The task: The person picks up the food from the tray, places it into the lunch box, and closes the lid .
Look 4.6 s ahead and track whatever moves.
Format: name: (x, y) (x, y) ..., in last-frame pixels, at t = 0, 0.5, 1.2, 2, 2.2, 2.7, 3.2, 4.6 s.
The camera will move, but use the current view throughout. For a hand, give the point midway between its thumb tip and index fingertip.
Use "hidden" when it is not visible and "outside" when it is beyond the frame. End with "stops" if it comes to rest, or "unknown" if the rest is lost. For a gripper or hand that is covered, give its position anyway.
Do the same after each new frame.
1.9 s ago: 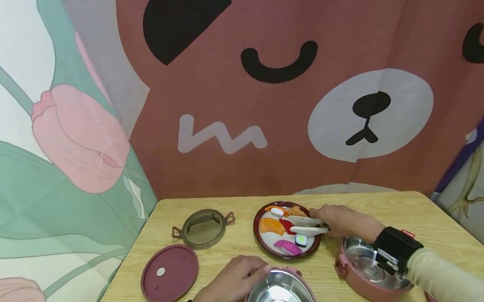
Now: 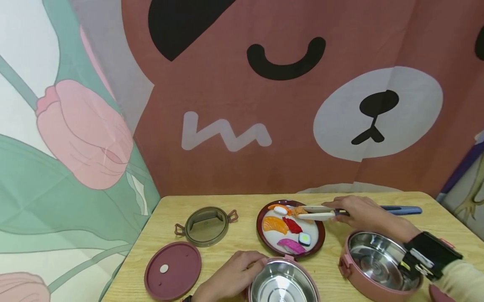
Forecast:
blue and white tongs: (352, 212) (360, 211) (367, 211) (365, 221) (364, 225) (361, 235) (358, 246) (345, 251)
fried chicken piece: (301, 212) (305, 210) (304, 209) (295, 222) (294, 227) (289, 244) (287, 259) (282, 275)
right hand: (329, 214) (336, 213) (338, 213) (334, 223) (333, 227) (330, 242) (327, 254) (314, 271)

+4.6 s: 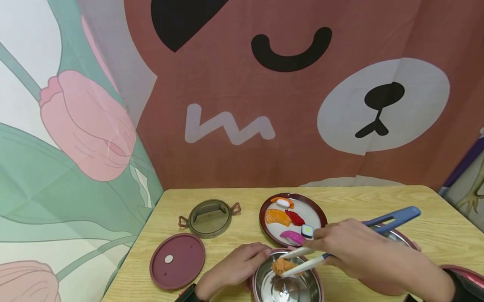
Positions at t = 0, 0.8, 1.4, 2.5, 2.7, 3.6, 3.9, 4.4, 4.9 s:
blue and white tongs: (348, 243) (341, 248) (356, 241) (357, 221) (354, 220) (349, 217) (351, 216) (349, 215) (356, 215)
right hand: (317, 262) (315, 262) (318, 257) (327, 227) (326, 227) (325, 225) (327, 224) (326, 223) (332, 224)

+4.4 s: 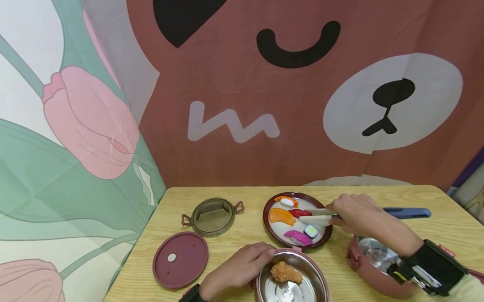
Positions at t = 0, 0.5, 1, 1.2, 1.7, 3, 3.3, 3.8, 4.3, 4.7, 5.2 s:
blue and white tongs: (355, 216) (363, 215) (367, 215) (371, 217) (381, 219) (391, 254) (390, 264) (383, 272) (373, 270) (364, 268) (363, 271)
red tuna sushi: (300, 213) (304, 215) (303, 213) (304, 215) (306, 216) (296, 253) (293, 264) (289, 280) (286, 286) (285, 289) (283, 290)
right hand: (331, 223) (338, 224) (338, 222) (339, 222) (344, 224) (346, 260) (344, 274) (338, 288) (334, 293) (331, 295) (329, 295)

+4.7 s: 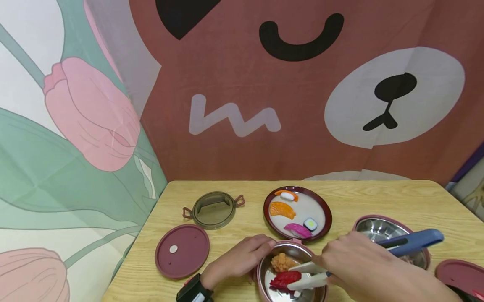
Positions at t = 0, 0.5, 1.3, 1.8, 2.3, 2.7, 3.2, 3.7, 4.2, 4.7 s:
blue and white tongs: (363, 260) (362, 262) (384, 260) (390, 247) (389, 236) (384, 227) (377, 226) (373, 230) (371, 228) (377, 226)
right hand: (331, 286) (328, 286) (338, 274) (342, 255) (344, 241) (341, 229) (339, 230) (340, 235) (339, 234) (341, 231)

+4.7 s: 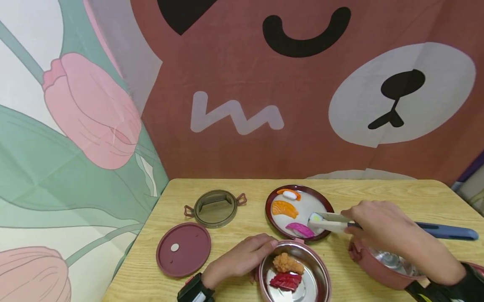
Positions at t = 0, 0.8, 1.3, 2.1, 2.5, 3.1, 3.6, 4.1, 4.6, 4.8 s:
blue and white tongs: (382, 226) (391, 244) (393, 261) (383, 261) (368, 258) (372, 261) (370, 254) (366, 250) (388, 221) (380, 212)
cucumber maki roll: (315, 220) (305, 235) (303, 264) (305, 288) (300, 293) (299, 295) (297, 301) stops
right hand: (345, 231) (347, 247) (344, 272) (337, 289) (333, 286) (333, 288) (331, 284) (326, 278) (334, 235) (335, 224)

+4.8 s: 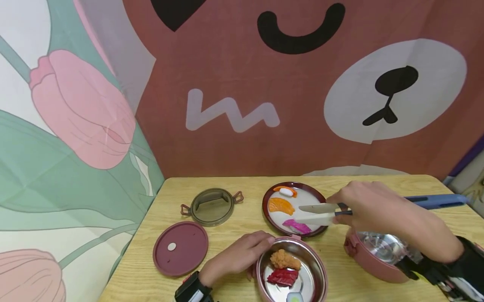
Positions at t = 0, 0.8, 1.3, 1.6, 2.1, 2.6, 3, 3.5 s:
blue and white tongs: (375, 208) (344, 197) (338, 197) (338, 196) (348, 194) (366, 192) (391, 192) (414, 195)
orange salmon sushi: (281, 206) (281, 206) (280, 204) (280, 204) (284, 201) (296, 200) (310, 197) (328, 199)
right hand: (331, 220) (314, 204) (310, 206) (311, 205) (318, 204) (335, 205) (353, 203) (374, 207)

